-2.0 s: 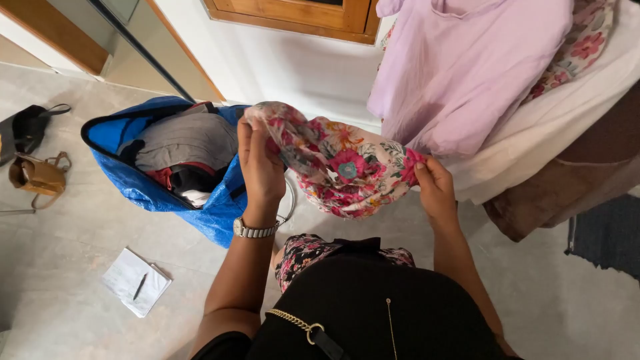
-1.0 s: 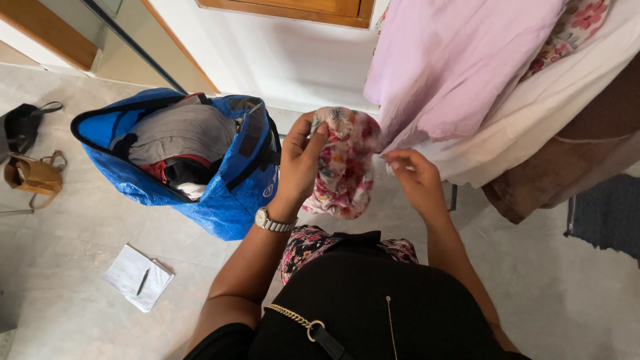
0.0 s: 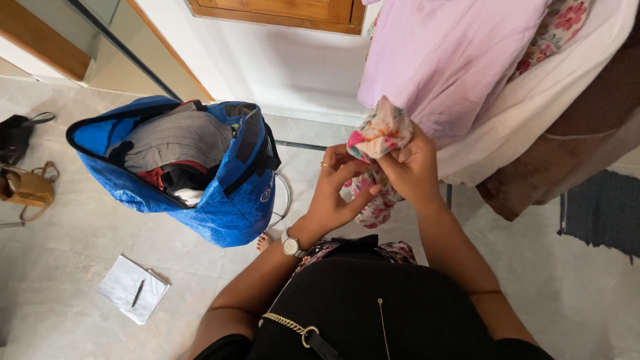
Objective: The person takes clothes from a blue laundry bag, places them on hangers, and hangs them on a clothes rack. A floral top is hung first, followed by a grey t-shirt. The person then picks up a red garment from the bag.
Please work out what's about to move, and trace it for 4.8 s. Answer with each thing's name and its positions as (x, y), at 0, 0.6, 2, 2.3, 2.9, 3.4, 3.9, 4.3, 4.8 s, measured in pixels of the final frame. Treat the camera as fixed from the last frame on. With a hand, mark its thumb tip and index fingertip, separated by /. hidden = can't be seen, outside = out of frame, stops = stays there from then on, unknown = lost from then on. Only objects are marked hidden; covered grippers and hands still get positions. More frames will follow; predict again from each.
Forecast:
pink floral top: (378, 150) (361, 153) (337, 177) (337, 174) (377, 154) (382, 161) (378, 157) (356, 172) (358, 165)
left hand: (379, 188)/(373, 167) (337, 146)/(310, 117) (348, 147)/(357, 137) (319, 138)/(315, 123) (372, 206)/(372, 196) (370, 189)/(368, 170) (344, 158)/(345, 159) (355, 151)/(359, 142) (324, 140)/(323, 127)
right hand: (365, 143)/(375, 125) (392, 160)/(406, 148) (349, 180)/(354, 160) (371, 167)/(374, 168) (406, 125)/(407, 128) (436, 133)/(437, 131) (435, 124)/(434, 104) (370, 169)/(381, 161) (408, 146)/(411, 145)

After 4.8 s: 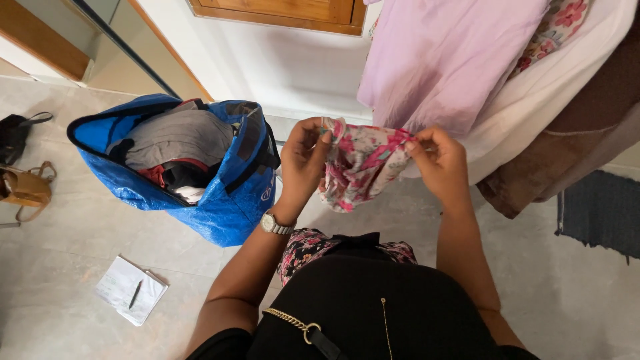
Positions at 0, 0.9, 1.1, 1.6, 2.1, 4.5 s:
pink floral top: (360, 162) (364, 154) (379, 153) (395, 158) (378, 161) (330, 187)
left hand: (327, 136)/(326, 123) (362, 153)/(356, 115) (361, 175)/(367, 148) (323, 165)/(322, 161) (285, 126)/(283, 112) (319, 145)/(317, 160)
right hand: (410, 143)/(413, 142) (398, 144)/(396, 136) (449, 130)/(445, 119) (493, 130)/(493, 130) (482, 119)/(496, 122) unknown

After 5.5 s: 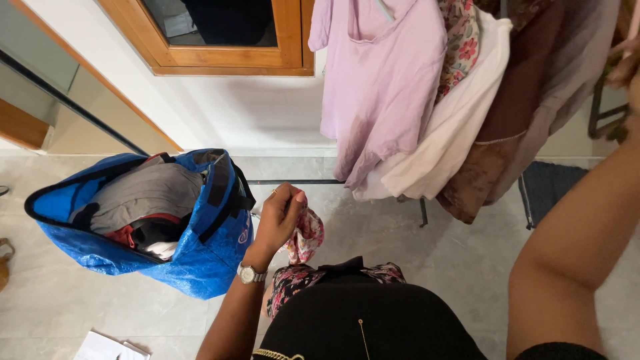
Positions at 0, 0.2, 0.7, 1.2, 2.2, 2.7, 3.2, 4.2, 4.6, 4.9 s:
pink floral top: (307, 235) (310, 230) (321, 225) (324, 218) (331, 211) (321, 220) (238, 183) (168, 156) (226, 166) (236, 145)
black plastic hanger: (602, 100) (581, 124) (548, 174) (467, 217) (393, 224) (369, 216) (326, 156) (266, 146) (282, 116) (291, 94)
left hand: (302, 193)/(300, 205) (307, 197)/(300, 205) (309, 203)/(310, 196) (305, 205)/(316, 190) (321, 207)/(342, 180) (319, 188)/(329, 187) (211, 137)/(220, 128) (174, 129)/(188, 118) (235, 122)/(242, 109) (242, 107)/(248, 93)
right hand: (632, 50)/(614, 59) (622, 79)/(594, 115) (549, 178)/(547, 181) (472, 226)/(472, 225) (391, 224)/(387, 228) (359, 232)/(355, 219) (354, 161)/(346, 158) (295, 155)/(291, 148) (288, 143)/(319, 124) (273, 176)/(284, 154)

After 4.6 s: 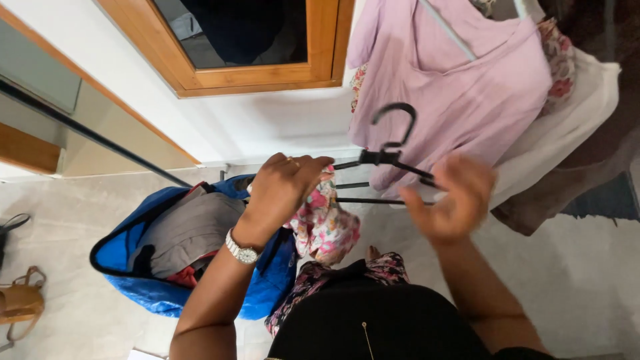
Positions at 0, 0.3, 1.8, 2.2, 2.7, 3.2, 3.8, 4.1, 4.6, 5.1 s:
pink floral top: (324, 220) (336, 200) (327, 204) (328, 203) (327, 207) (332, 203) (335, 197) (340, 199) (337, 214) (336, 214)
black plastic hanger: (378, 165) (387, 145) (262, 142) (280, 163) (322, 171) (315, 164) (301, 160) (301, 162) (307, 165) (333, 172)
left hand: (329, 175)/(332, 159) (339, 161)/(342, 144) (225, 177)/(228, 167) (240, 194)/(243, 180) (278, 194)/(277, 183) (272, 189)/(271, 176) (262, 187)/(263, 175) (262, 191)/(262, 176) (265, 190)/(266, 178) (288, 193)/(288, 184)
right hand: (394, 196)/(426, 176) (352, 214)/(361, 191) (422, 194)/(432, 191) (435, 166)/(431, 165) (393, 183)/(392, 185) (387, 159)/(388, 144) (396, 160)/(417, 142) (425, 148)/(434, 145) (404, 176)/(397, 150) (395, 187)/(390, 166)

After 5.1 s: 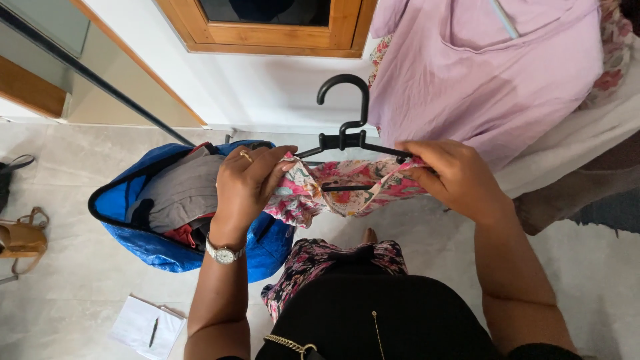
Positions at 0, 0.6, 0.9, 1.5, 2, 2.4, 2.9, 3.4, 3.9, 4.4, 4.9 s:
pink floral top: (340, 190) (372, 187) (387, 168) (399, 137) (418, 91) (423, 78) (429, 80) (423, 81) (426, 87) (418, 97) (413, 101)
black plastic hanger: (342, 146) (427, 121) (499, 87) (530, 41) outside outside outside outside hidden hidden hidden
left hand: (294, 162)/(294, 152) (282, 144)/(278, 124) (286, 147)/(262, 162) (258, 136)/(251, 123) (315, 167)/(319, 161) (317, 181)/(321, 175) (321, 186)/(325, 181) (325, 194)/(328, 189) (375, 197)/(372, 179) (380, 180)/(382, 182) (368, 198)/(361, 188)
right hand: (405, 169)/(403, 146) (479, 152)/(484, 138) (527, 140)/(533, 127) (549, 112)/(553, 100) (543, 11)/outside (518, 20)/outside (534, 59)/(536, 39) (449, 118)/(482, 104) (401, 186)/(410, 172) (409, 189)/(404, 192) (395, 188)/(397, 188)

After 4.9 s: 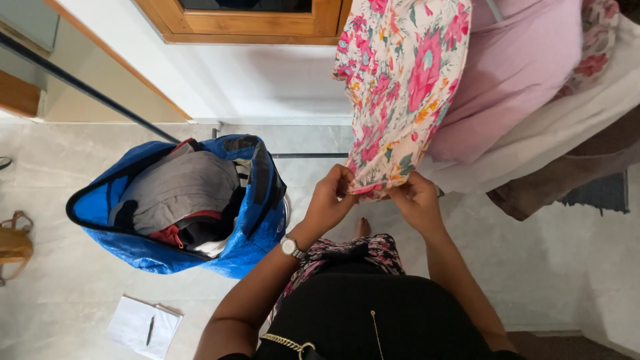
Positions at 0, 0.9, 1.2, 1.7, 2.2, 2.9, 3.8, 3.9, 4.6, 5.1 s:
pink floral top: (402, 90) (365, 97) stops
grey t-shirt: (178, 188) (178, 188) (178, 188) (174, 188) (160, 190) (133, 195) (213, 159) (213, 159) (221, 177) (231, 166)
left hand: (359, 192)/(352, 182) (212, 220)/(207, 217) (203, 230)/(187, 222) (200, 234)/(184, 226) (201, 231)/(189, 227) (205, 224)/(196, 223) (195, 240)/(184, 235) (194, 240)/(183, 234) (160, 196)/(157, 185) (182, 176)/(184, 157)
right hand: (386, 181)/(388, 181) (223, 219)/(222, 216) (188, 211)/(178, 198) (189, 205)/(192, 206) (179, 195)/(179, 196) (147, 181)/(156, 185) (289, 46)/(287, 41) (289, 48)/(286, 41) (268, 131)/(267, 128) (257, 183)/(252, 155)

